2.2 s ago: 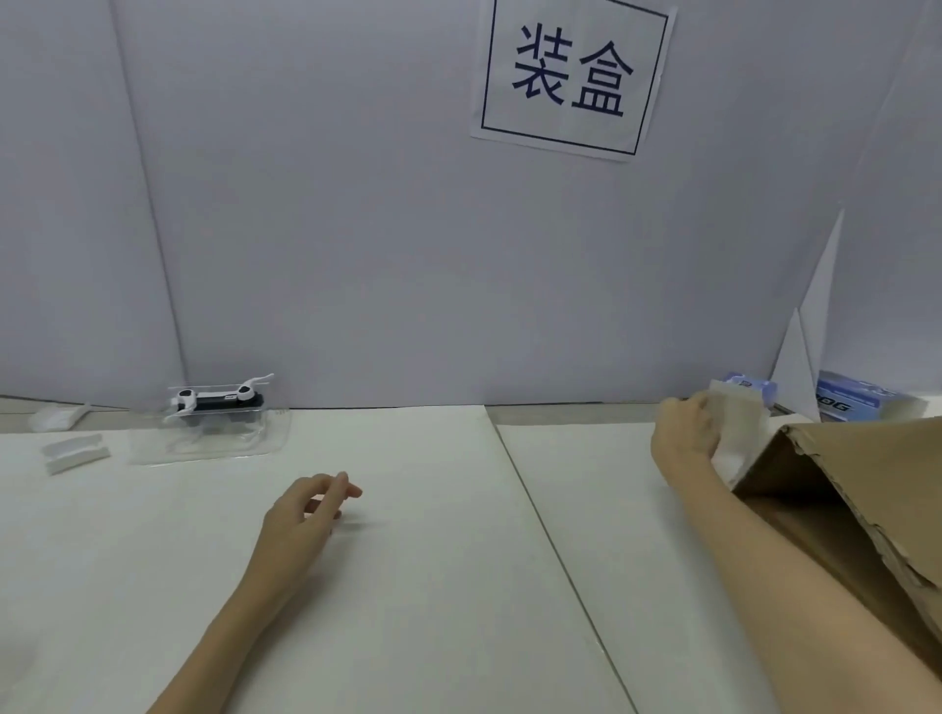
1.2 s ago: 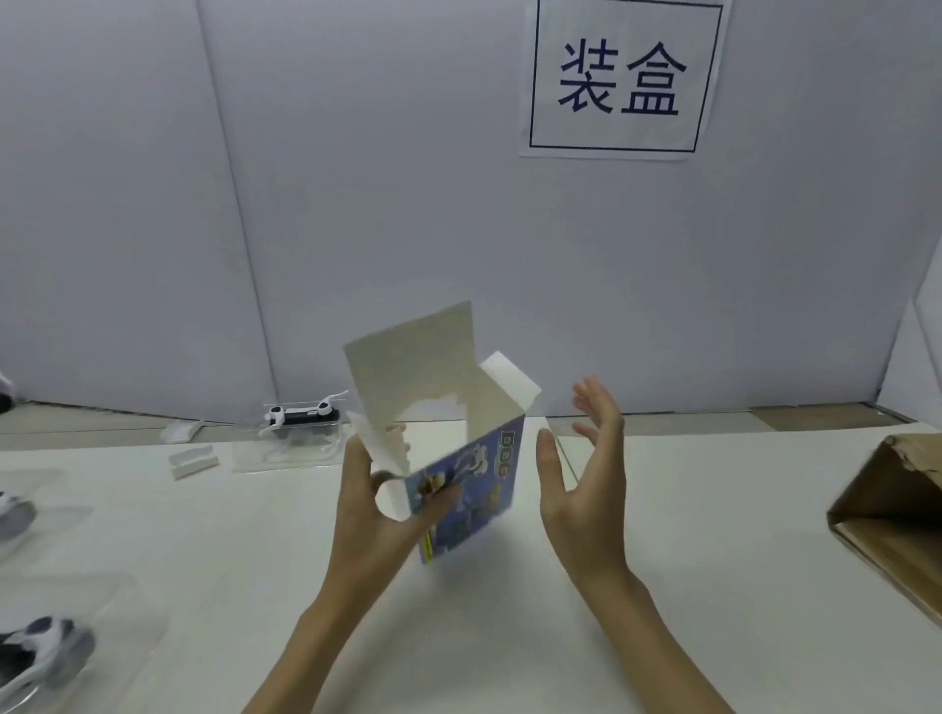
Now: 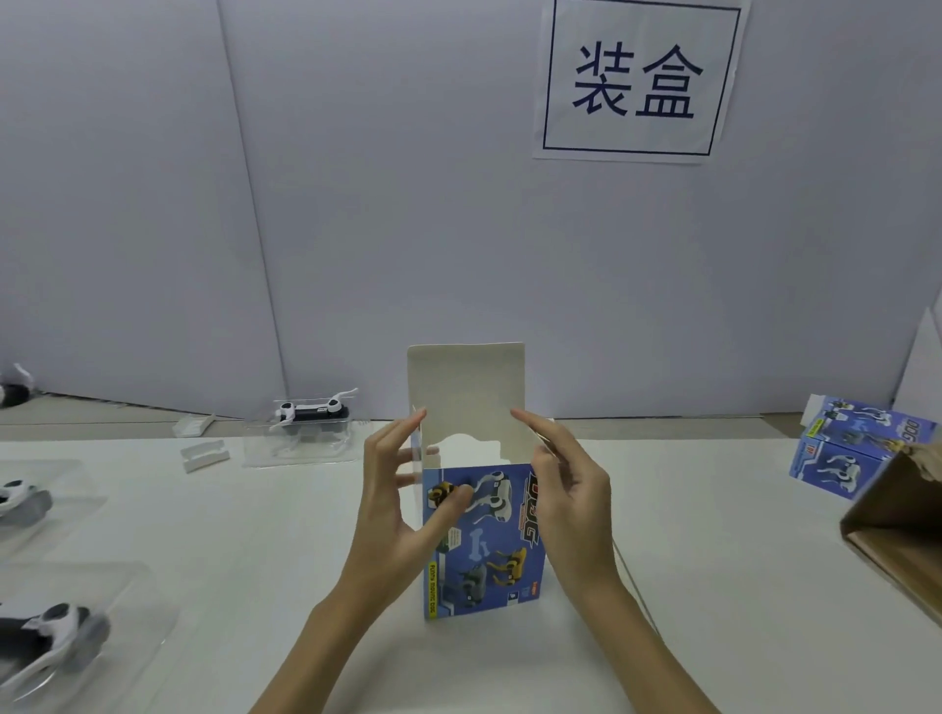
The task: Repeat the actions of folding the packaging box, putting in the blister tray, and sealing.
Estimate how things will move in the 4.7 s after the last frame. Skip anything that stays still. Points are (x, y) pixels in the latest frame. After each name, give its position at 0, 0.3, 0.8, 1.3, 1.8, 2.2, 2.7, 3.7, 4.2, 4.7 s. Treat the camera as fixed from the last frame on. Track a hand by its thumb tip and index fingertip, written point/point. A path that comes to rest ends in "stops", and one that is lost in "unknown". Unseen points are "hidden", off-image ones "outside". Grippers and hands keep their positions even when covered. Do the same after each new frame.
blue DOG toy packaging box: (480, 526) (484, 529) (480, 531) (490, 531) (495, 534) (499, 526) (495, 528) (429, 502) (406, 493) (392, 477)
clear blister tray with robot dog: (44, 642) (44, 642) (44, 642) (44, 642) (44, 642) (44, 642) (44, 642) (44, 642) (11, 642) (387, 397)
left hand: (468, 487)/(423, 414) (472, 488)/(435, 414) (459, 477)/(430, 415) (477, 496)/(461, 428) (475, 482)/(466, 460) (473, 473)/(440, 430) (462, 468)/(453, 428) unknown
right hand: (537, 437)/(518, 413) (542, 446)/(514, 417) (516, 445)/(499, 430) (441, 474)/(448, 488) (549, 433)/(540, 432) (553, 434)/(552, 398) (540, 441)/(526, 423) (346, 530)/(333, 517) (18, 662)/(80, 572) (394, 415)/(427, 358)

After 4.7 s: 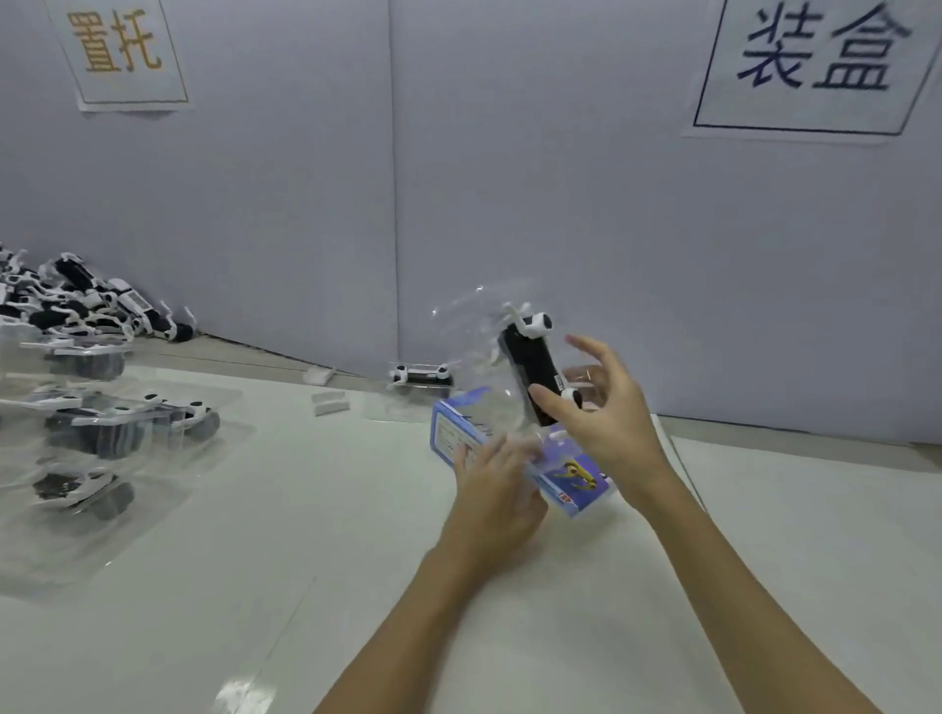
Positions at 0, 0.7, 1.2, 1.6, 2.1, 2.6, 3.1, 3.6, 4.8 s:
blue DOG toy packaging box: (508, 446) (550, 438) (543, 421) (527, 412) (511, 421) (521, 422) (546, 435) (556, 443) (611, 479)
clear blister tray with robot dog: (527, 368) (628, 435) (653, 447) (654, 440) (605, 469) (602, 481) (606, 488) (581, 476) (610, 421)
left hand: (533, 490)/(548, 456) (526, 459)/(497, 451) (517, 428)/(512, 382) (507, 450)/(499, 371) (506, 452)/(511, 377) (523, 464)/(549, 394) (547, 492)/(588, 424) (578, 479)/(575, 422) (591, 450)/(557, 385)
right hand: (532, 386)/(565, 335) (633, 453)/(642, 441) (647, 450)/(634, 453) (655, 461)/(631, 455) (612, 475)/(626, 426) (615, 487)/(632, 432) (634, 467)/(630, 444) (620, 488)/(619, 451) (674, 428)/(678, 385)

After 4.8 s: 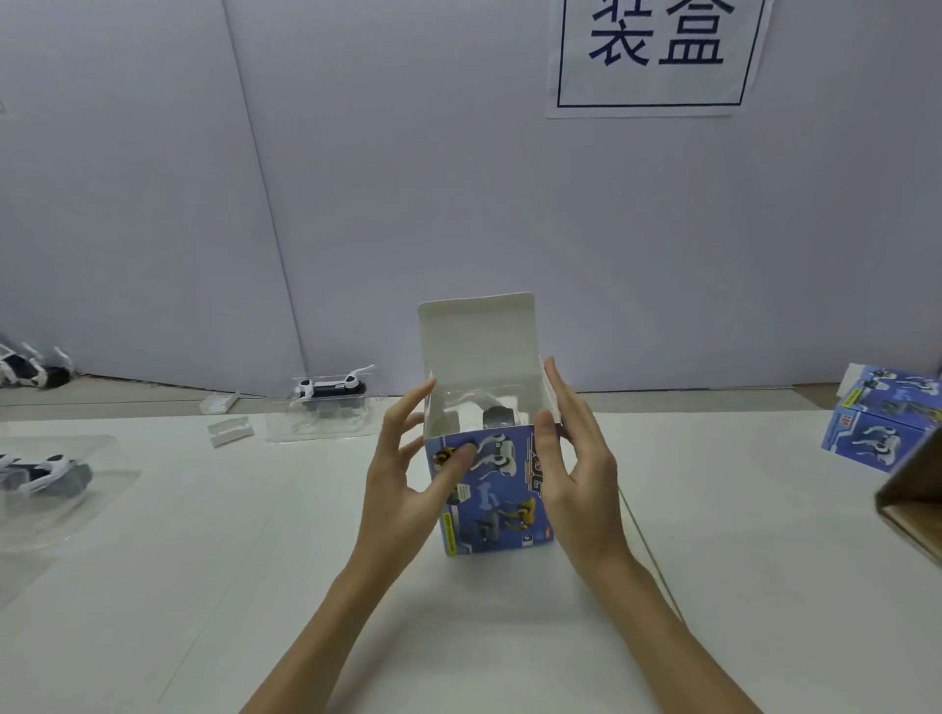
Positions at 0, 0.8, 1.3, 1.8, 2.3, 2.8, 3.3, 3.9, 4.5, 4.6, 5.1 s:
blue DOG toy packaging box: (492, 471) (486, 487) (489, 485) (485, 455) (430, 461) (427, 463) (422, 460) (422, 453) stops
left hand: (468, 445)/(430, 382) (448, 416)/(453, 415) (468, 451)/(452, 407) (465, 434)/(424, 379) (496, 507)/(487, 425) (499, 502)/(490, 429) (497, 500)/(486, 432) (496, 480)/(461, 397) (496, 479)/(471, 406) (497, 482)/(471, 411) (494, 478)/(462, 390)
right hand: (544, 410)/(550, 365) (527, 408)/(515, 397) (561, 398)/(523, 400) (524, 416)/(543, 404) (514, 436)/(518, 435) (504, 443)/(502, 390) (497, 447)/(490, 397) (503, 444)/(497, 395) (504, 440)/(490, 393) (503, 438)/(492, 392) (473, 458)/(490, 392)

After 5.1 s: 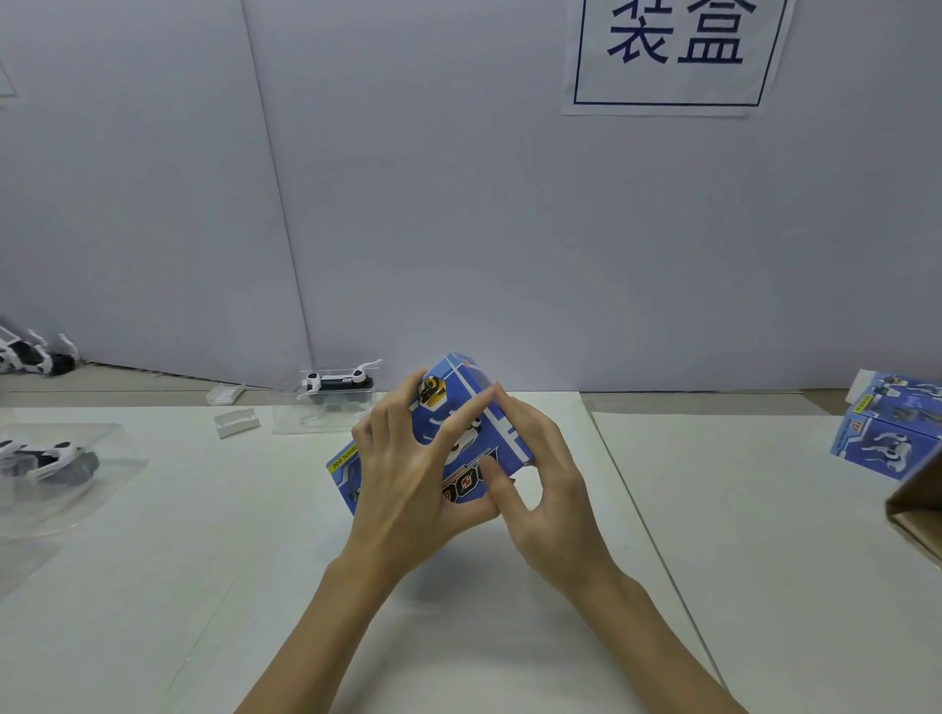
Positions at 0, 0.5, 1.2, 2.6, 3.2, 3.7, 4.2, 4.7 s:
blue DOG toy packaging box: (431, 445) (429, 447) (445, 443) (483, 469) outside hidden hidden hidden
blue DOG toy packaging box: (888, 424) (888, 424) (888, 424) (888, 424) (888, 424) (888, 424) (865, 413) (698, 372)
left hand: (507, 475)/(477, 386) (506, 476)/(464, 375) (508, 486)/(470, 386) (451, 452)/(448, 430) (416, 434)/(451, 457) (437, 461)/(452, 478) stops
right hand: (487, 455)/(505, 389) (492, 454)/(503, 392) (511, 446)/(521, 398) (551, 430)/(552, 436) (696, 397)/(699, 392) (709, 431)/(733, 380) (821, 442)/(830, 410) (655, 444)/(652, 410)

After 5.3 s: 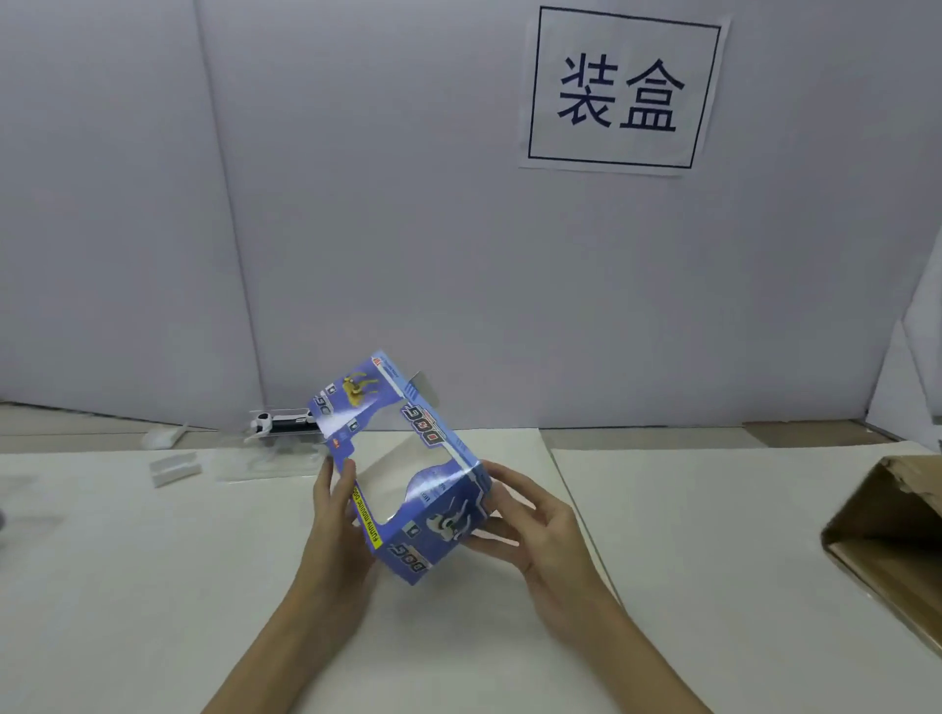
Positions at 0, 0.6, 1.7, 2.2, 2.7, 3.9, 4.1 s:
blue DOG toy packaging box: (403, 467) (469, 517) (498, 537) (496, 553) (490, 540) (476, 559) (425, 509)
left hand: (361, 458)/(357, 442) (439, 509)/(397, 429) (448, 497)/(415, 456) (436, 500)/(451, 460) (441, 484)/(439, 437) (452, 496)/(396, 422) (451, 492)/(353, 415)
right hand: (493, 481)/(479, 470) (468, 505)/(497, 442) (508, 459)/(499, 442) (513, 463)/(502, 443) (509, 460)/(504, 441) (533, 455)/(545, 412) (473, 494)/(481, 441)

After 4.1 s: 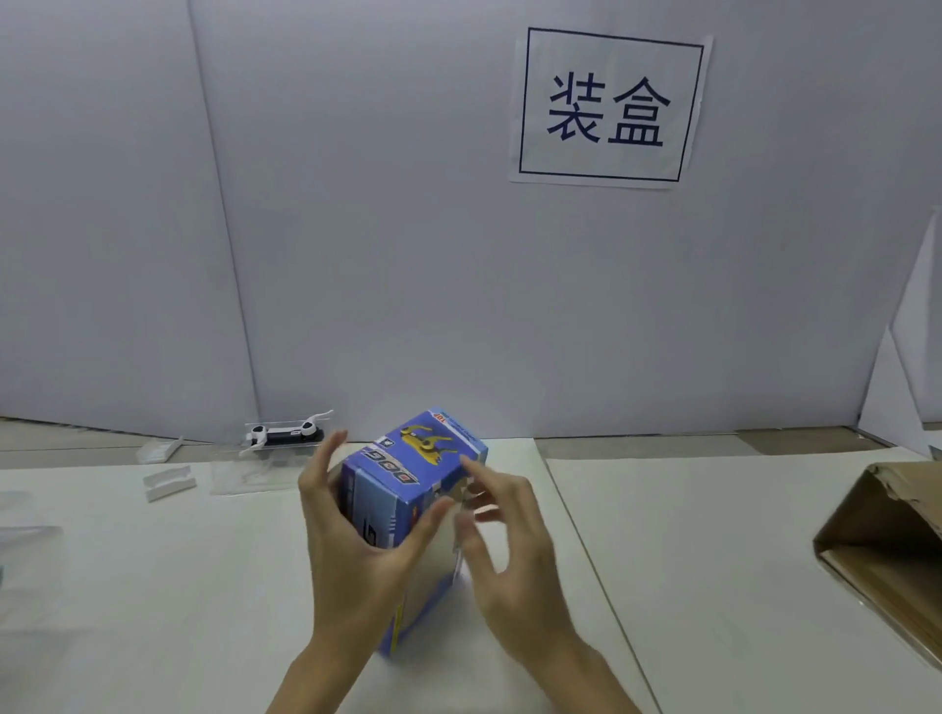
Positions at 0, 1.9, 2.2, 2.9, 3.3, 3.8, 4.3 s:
blue DOG toy packaging box: (412, 523) (360, 502) (355, 504) (344, 510) (364, 492) (372, 483) (357, 475)
clear blister tray with robot dog: hidden outside outside (390, 426) (527, 467) (546, 453) (539, 460)
left hand: (443, 504)/(346, 429) (409, 563)/(403, 536) unknown
right hand: (465, 506)/(473, 453) (381, 567)/(335, 566) outside (388, 475)/(415, 447) (521, 487)/(542, 475) (561, 466)/(570, 477) (573, 461)/(562, 476)

